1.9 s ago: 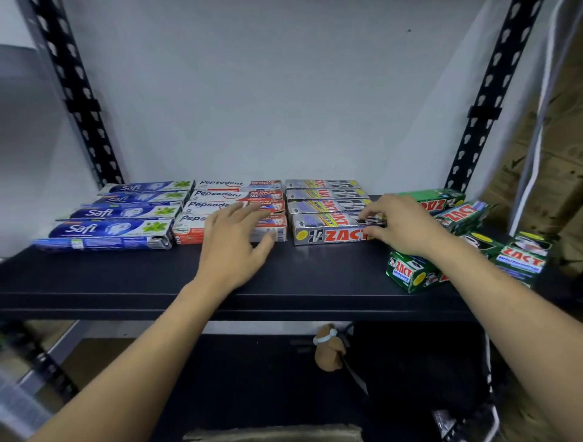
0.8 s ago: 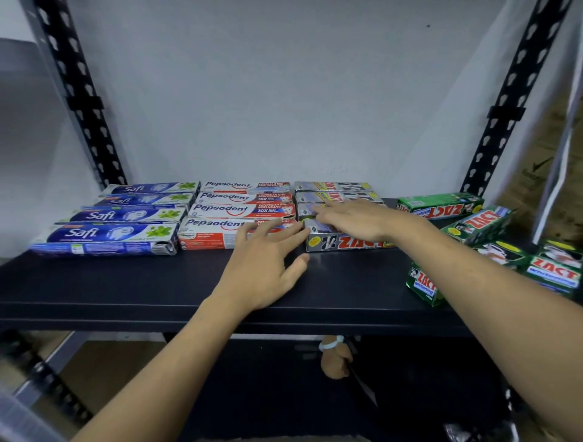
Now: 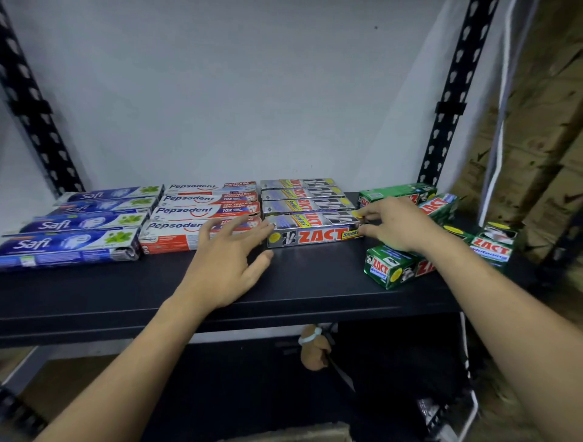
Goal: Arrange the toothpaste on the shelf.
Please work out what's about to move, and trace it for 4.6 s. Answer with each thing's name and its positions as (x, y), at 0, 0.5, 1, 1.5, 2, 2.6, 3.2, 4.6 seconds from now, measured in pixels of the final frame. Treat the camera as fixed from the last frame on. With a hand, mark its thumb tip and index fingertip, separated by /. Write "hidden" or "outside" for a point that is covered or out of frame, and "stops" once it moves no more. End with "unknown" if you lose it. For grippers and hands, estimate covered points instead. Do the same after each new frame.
green Zact Whitening toothpaste box: (397, 194) (397, 194) (397, 194) (396, 196) (377, 195) (400, 163) (388, 196) (373, 184)
left hand: (269, 250)/(273, 224) (269, 250)/(272, 224) (313, 225)/(304, 208) (328, 218)/(312, 206) stops
right hand: (358, 229)/(356, 213) (359, 226)/(358, 211) (387, 217)/(383, 203) (392, 198)/(386, 181) (374, 205)/(355, 185) (419, 144)/(413, 123) (397, 178)/(395, 170) (367, 201)/(362, 177)

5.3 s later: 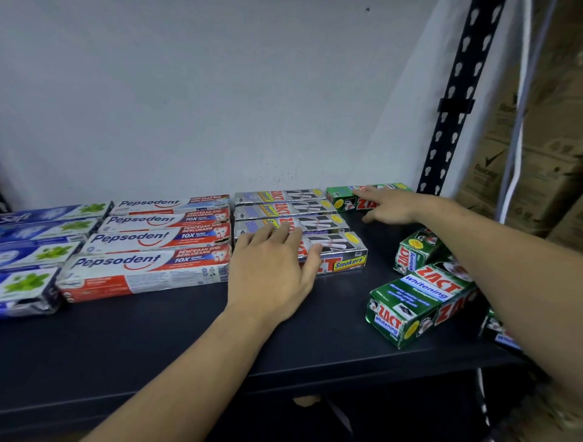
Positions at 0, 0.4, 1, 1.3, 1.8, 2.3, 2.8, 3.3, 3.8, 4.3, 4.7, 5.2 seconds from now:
green Zact Whitening toothpaste box: (422, 250) (422, 250) (415, 237) (405, 232) (402, 229) (411, 229) (400, 217) (391, 213) (385, 210) (384, 209) (384, 210) (398, 208)
left hand: (316, 244)/(297, 233) (314, 246)/(295, 237) (312, 247)/(290, 241) (310, 246)/(289, 241) (310, 247)/(287, 243) (310, 247)/(289, 243) (311, 248)/(290, 243) (312, 247)/(292, 240) (312, 246)/(293, 239) (313, 246)/(292, 240) (313, 246)/(292, 242) (316, 245)/(301, 233)
right hand: (363, 218)/(353, 187) (402, 209)/(387, 196) (416, 218)/(405, 207) (425, 228)/(404, 219) (412, 228)/(394, 214) (408, 205)/(417, 212) (415, 203)/(409, 189) (385, 222)/(383, 201) (371, 218)/(376, 198) (370, 221)/(375, 199) (371, 222)/(375, 198) (440, 233)/(430, 206)

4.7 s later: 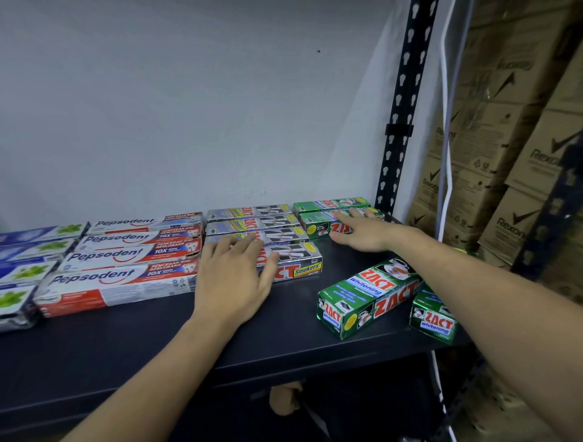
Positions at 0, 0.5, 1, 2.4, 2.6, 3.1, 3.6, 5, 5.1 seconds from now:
green Zact Whitening toothpaste box: (372, 296) (372, 296) (377, 286) (360, 238) (355, 236) stops
green Zact Whitening toothpaste box: (437, 310) (437, 310) (437, 310) (437, 310) (437, 310) (437, 310) (437, 310) (398, 277) (392, 273)
left hand: (273, 256)/(258, 253) (275, 255)/(264, 245) (368, 318)/(355, 282) (296, 281)/(280, 246) (296, 281)/(280, 246) (296, 281)/(280, 247) (293, 276)/(280, 245) (321, 275)/(304, 242) (308, 279)/(291, 245)
right hand: (329, 233)/(335, 211) (380, 240)/(375, 218) (435, 280)/(420, 257) (357, 250)/(348, 229) (353, 249)/(345, 227) (349, 252)/(344, 225) (357, 240)/(358, 214) (400, 284)/(392, 260) (394, 278)/(386, 256)

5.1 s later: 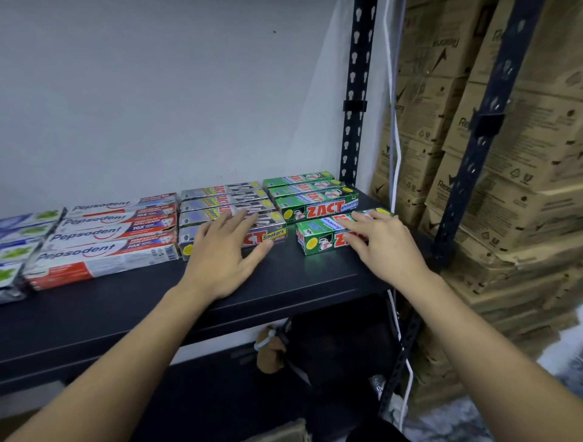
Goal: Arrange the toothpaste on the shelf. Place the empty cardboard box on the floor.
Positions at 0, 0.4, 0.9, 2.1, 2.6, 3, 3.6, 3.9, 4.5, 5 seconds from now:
green Zact Whitening toothpaste box: (344, 231) (332, 220) (329, 216) (336, 210) stops
empty open cardboard box: (281, 433) (281, 433) (281, 433) (281, 433) outside outside outside outside outside outside
left hand: (270, 239)/(256, 214) (268, 243)/(252, 218) (270, 245)/(252, 218) outside/(179, 418) outside outside outside outside outside/(302, 425) outside
right hand: (346, 235)/(340, 218) (334, 223)/(330, 208) (330, 221)/(325, 206) (263, 421)/(266, 395) outside outside outside outside outside outside

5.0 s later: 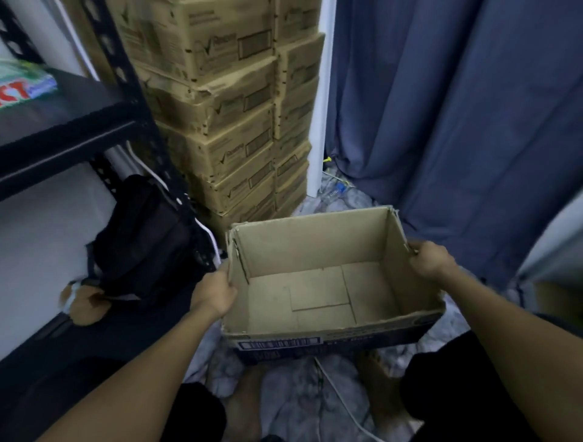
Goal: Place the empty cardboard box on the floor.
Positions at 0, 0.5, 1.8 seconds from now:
empty open cardboard box: (323, 284) (342, 259) (302, 252)
left hand: (231, 284)/(235, 264) (275, 248)/(279, 227) (264, 263)/(234, 252)
right hand: (413, 258)/(404, 254) (418, 275)/(414, 263) (341, 277)/(359, 261)

